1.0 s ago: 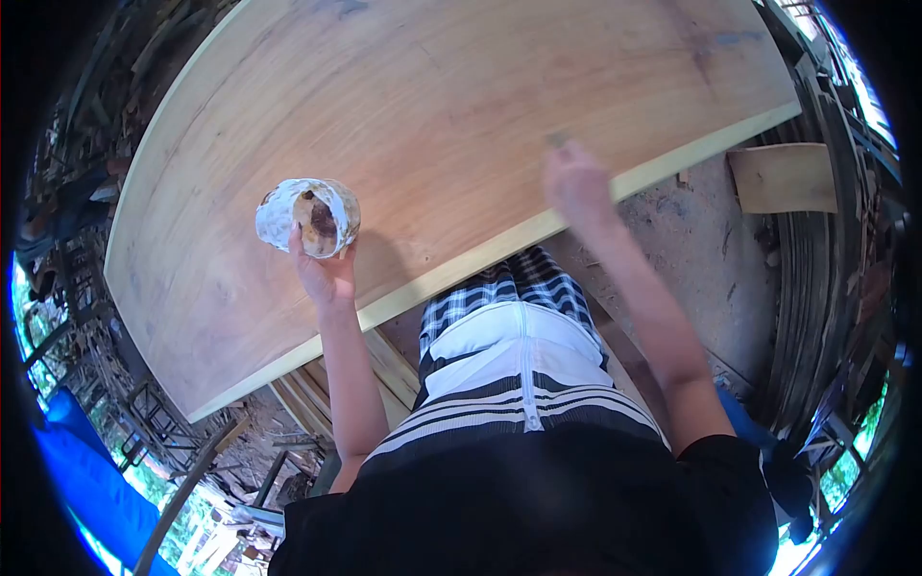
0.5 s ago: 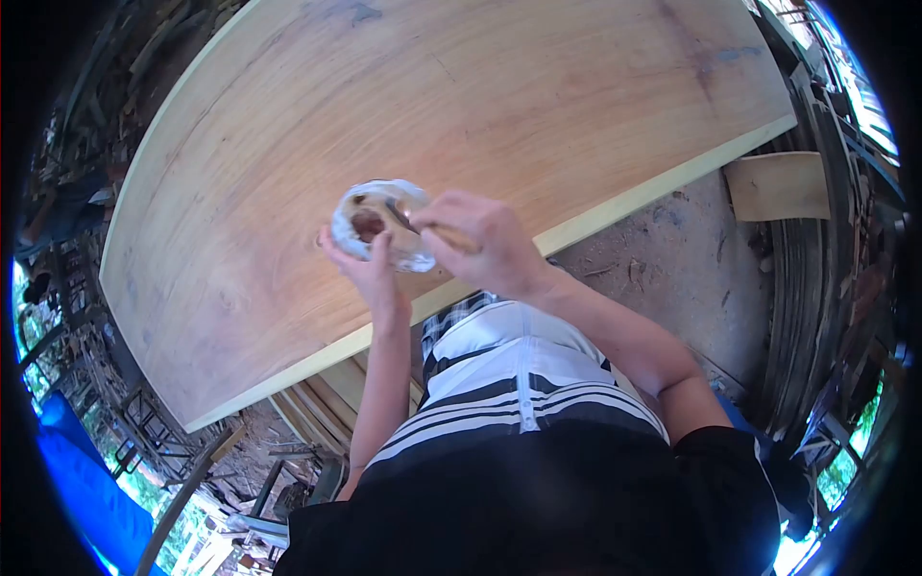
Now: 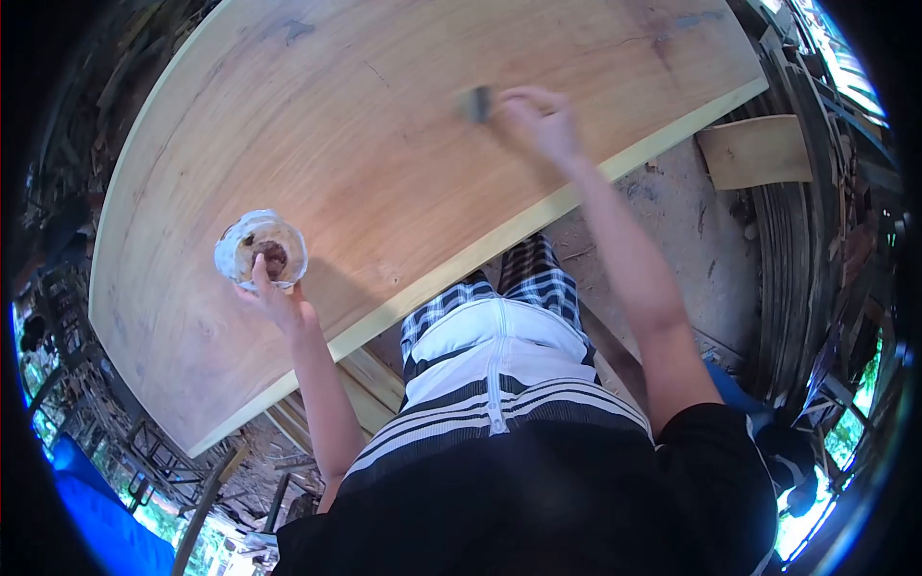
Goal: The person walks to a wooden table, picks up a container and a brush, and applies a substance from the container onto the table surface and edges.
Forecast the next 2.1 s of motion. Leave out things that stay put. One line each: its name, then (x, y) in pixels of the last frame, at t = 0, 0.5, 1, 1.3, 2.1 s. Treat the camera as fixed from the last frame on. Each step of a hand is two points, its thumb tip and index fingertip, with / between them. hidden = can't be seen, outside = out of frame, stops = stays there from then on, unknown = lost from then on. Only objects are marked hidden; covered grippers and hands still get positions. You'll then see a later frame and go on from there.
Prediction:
white plastic container: (261, 251) (368, 180) (463, 125) (500, 119) (481, 136)
wooden-handled paintbrush: (490, 102) (513, 201) (638, 117) (588, 165) (631, 181)
left hand: (259, 257)/(234, 270) (375, 181)/(338, 191) (467, 125)/(439, 119) (510, 123)/(477, 108) (483, 137)/(465, 116)
right hand: (509, 104)/(504, 99) (525, 194)/(516, 186) (637, 135)/(636, 132) (601, 170)/(592, 166) (648, 187)/(639, 178)

